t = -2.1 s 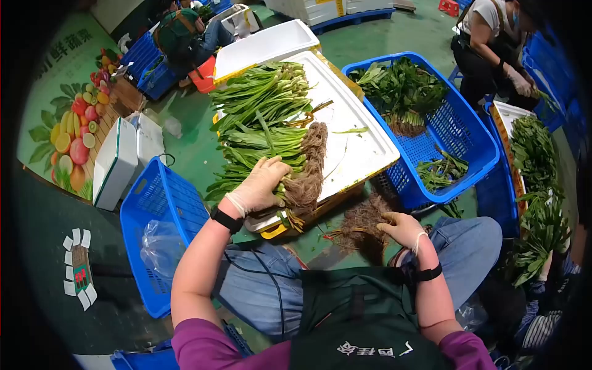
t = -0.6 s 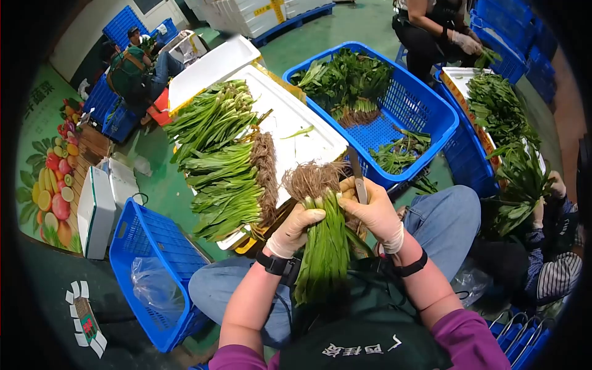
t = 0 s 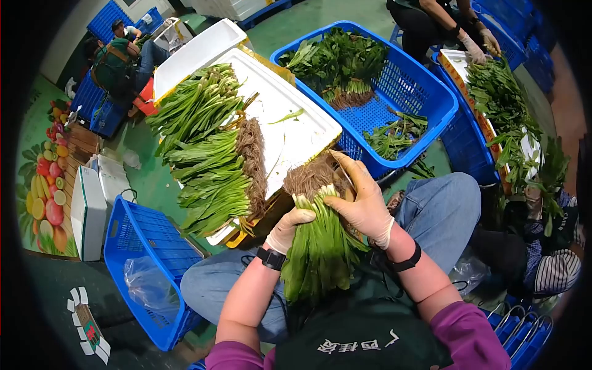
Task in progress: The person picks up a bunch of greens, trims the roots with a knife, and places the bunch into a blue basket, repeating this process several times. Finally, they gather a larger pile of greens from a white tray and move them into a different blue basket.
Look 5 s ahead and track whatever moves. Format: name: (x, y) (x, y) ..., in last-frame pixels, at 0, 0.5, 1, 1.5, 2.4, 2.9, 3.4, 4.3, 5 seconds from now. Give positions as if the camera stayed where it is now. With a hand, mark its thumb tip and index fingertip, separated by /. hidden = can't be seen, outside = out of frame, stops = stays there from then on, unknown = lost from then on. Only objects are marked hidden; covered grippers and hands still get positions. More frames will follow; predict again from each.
small knife: (348, 176) (345, 184) (344, 170) (346, 169) (324, 201) (315, 202) (327, 207) hidden hidden
bunch of long-leaf greens: (317, 231) (324, 240) (325, 242) (328, 240) (310, 226) (306, 228) (301, 228) (302, 232) (308, 240)
left hand: (312, 213)/(333, 195) (320, 225)/(343, 209) (326, 230)/(347, 211) (339, 228)/(351, 208) (334, 201)/(325, 187) (326, 206)/(316, 196) (320, 211)/(312, 200) (317, 206)/(310, 193) (325, 222)/(330, 205)
right hand: (330, 200)/(334, 157) (325, 197)/(329, 196) (327, 192)/(326, 191) (329, 185)/(327, 183) (332, 211)/(330, 180) (326, 209)/(326, 191) (331, 208)/(333, 183) (333, 205)/(330, 183) (345, 195)/(346, 171)

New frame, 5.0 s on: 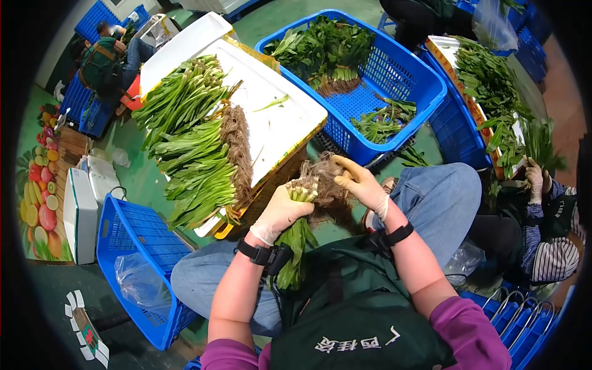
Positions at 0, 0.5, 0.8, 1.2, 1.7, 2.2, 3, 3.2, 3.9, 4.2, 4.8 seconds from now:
small knife: hidden (306, 193) (306, 192) (306, 191) (314, 185) (320, 175) (327, 163) (303, 154) (316, 170) (313, 167) (318, 163)
bunch of long-leaf greens: (296, 227) (287, 222) (296, 225) (288, 221) (298, 228) (290, 219) (205, 250) (81, 178) (179, 82) (176, 94) (176, 94)
left hand: (312, 207)/(317, 189) (314, 203)/(312, 186) (314, 203)/(315, 187) (315, 202)/(313, 186) (317, 206)/(319, 188) (318, 204)/(319, 189) (208, 222)/(197, 189) (90, 144)/(88, 124) (181, 69)/(166, 65) (160, 166)/(161, 155) (219, 145)/(225, 116)
right hand: (332, 179)/(333, 155) (319, 198)/(312, 176) (334, 181)/(326, 163) (319, 196)/(311, 174) (329, 189)/(319, 172) (326, 188)/(316, 172) (333, 174)/(335, 173) (303, 153)/(294, 164) (318, 158)/(308, 167) (320, 157)/(309, 165) (318, 172)/(308, 179)

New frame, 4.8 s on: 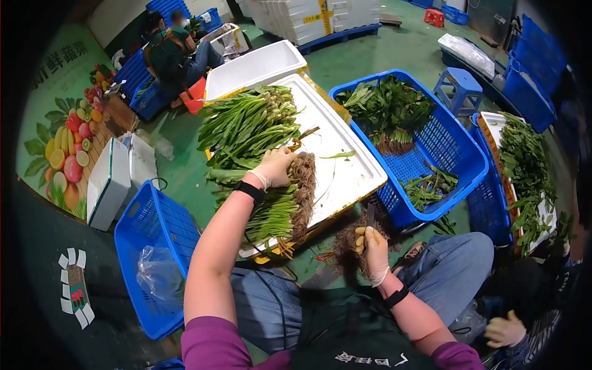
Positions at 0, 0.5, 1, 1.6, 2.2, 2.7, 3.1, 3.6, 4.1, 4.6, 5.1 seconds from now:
small knife: (370, 220) (367, 220) (359, 223) (381, 210) (366, 214) (391, 204) (387, 210) (386, 207) (355, 227) (349, 231) (371, 219)
bunch of long-leaf greens: (264, 173) (263, 171) (189, 153) (357, 264) (359, 268) (363, 260) (366, 264) (366, 262) (346, 254) (331, 254) (348, 257)
left hand: (285, 180)/(295, 155) (284, 179)/(293, 157) (172, 132)/(174, 119) (370, 240)/(371, 220) (370, 239)/(365, 225) (373, 233)/(378, 222) (374, 248)/(379, 233) (369, 243)/(375, 233) (354, 234)/(355, 224) (349, 238)/(347, 228) (352, 235)/(349, 223)
right hand: (368, 228)/(357, 232) (367, 227)/(355, 231) (365, 226)/(355, 226) (367, 228)/(364, 214) (356, 240)/(357, 212) (375, 221)/(371, 211) (368, 228)/(367, 215) (374, 226)/(375, 214) (370, 233)/(369, 215) (362, 238)/(367, 225) (376, 231)/(375, 218)

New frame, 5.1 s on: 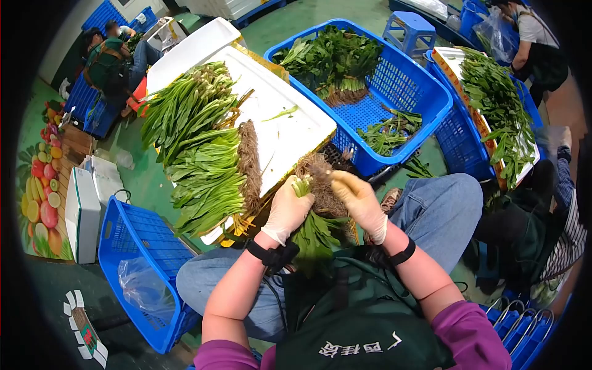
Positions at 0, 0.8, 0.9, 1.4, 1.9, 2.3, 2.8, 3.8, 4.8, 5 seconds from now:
small knife: (324, 173) (308, 187) (310, 186) (310, 185) (311, 184) (309, 186) (307, 188) (328, 168) (311, 156) (316, 154)
bunch of long-leaf greens: (310, 220) (286, 221) (286, 220) (300, 222) (292, 217) (315, 224) (316, 230) (272, 253) (188, 89) (179, 95)
left hand: (309, 195)/(303, 182) (315, 203)/(311, 183) (314, 202)/(311, 183) (310, 199)/(305, 184) (315, 200)/(313, 181) (318, 202)/(316, 183) (319, 208)/(320, 188) (271, 226)/(277, 204) (193, 79)/(178, 71) (173, 95)/(169, 87)
right hand: (332, 185)/(329, 171) (324, 194)/(318, 179) (323, 195)/(316, 184) (349, 167)/(349, 149) (324, 191)/(316, 175) (337, 181)/(329, 174) (323, 196)/(314, 175) (340, 179)/(334, 168) (322, 161)/(318, 160) (328, 157)/(322, 155)

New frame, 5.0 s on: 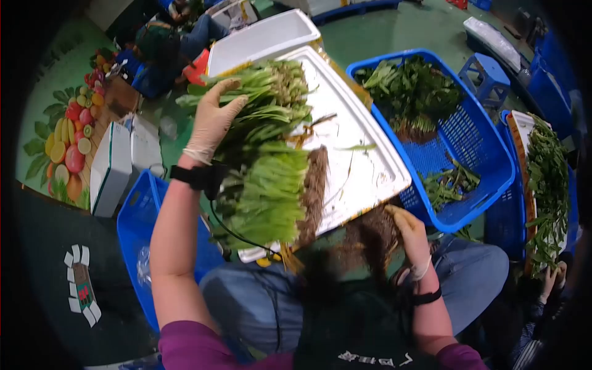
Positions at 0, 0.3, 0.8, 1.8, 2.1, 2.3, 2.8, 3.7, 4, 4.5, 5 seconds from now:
small knife: (385, 207) (379, 222) (389, 229) (420, 251) (405, 256) (393, 255) (367, 251) (361, 254) (372, 257) (381, 246) (374, 254)
bunch of long-leaf greens: (252, 100) (253, 120) (253, 120) hidden hidden hidden hidden hidden hidden hidden hidden
bunch of long-leaf greens: (268, 227) (268, 227) (265, 225) (357, 283) (366, 277) (359, 267) (329, 266) (321, 268) (324, 267) (329, 273) (330, 269)
left hand: (245, 99)/(240, 85) (273, 237)/(273, 220) (290, 243)/(292, 215) (371, 303)/(384, 278) (385, 290)/(383, 286) (379, 272)/(379, 266) (363, 265)/(358, 252) (356, 264)/(355, 255) (357, 268)/(358, 259) (362, 274)/(370, 260) (361, 276)/(371, 261)
right hand: (396, 216)/(388, 209) (391, 228)/(382, 224) unknown

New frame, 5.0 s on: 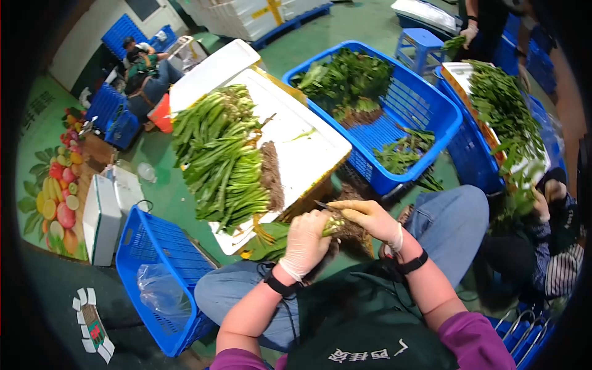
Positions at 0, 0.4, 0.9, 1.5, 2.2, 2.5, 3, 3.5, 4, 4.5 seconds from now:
small knife: (327, 207) (332, 202) (337, 196) (341, 191) (341, 193) (337, 195) (339, 201) hidden hidden hidden
bunch of long-leaf greens: (296, 234) (176, 185) (219, 134) (214, 134) (212, 141) (212, 141) (212, 141) hidden hidden hidden
left hand: (327, 235)/(330, 217) (201, 190)/(206, 157) (240, 153)/(220, 121) (218, 148)/(219, 121) (228, 150)/(226, 147) (230, 151)/(230, 149) (252, 162)/(255, 149) (251, 163)/(256, 152) (249, 172)/(261, 148) (250, 179)/(261, 154)
right hand: (344, 213)/(331, 206) (345, 200)/(345, 191) (346, 195)/(338, 192) (339, 202)/(330, 200) (340, 206)/(331, 204) (339, 209)/(330, 207) (340, 213)/(331, 210) (334, 219)/(326, 216) (333, 220)/(326, 220) (339, 221)/(330, 220)

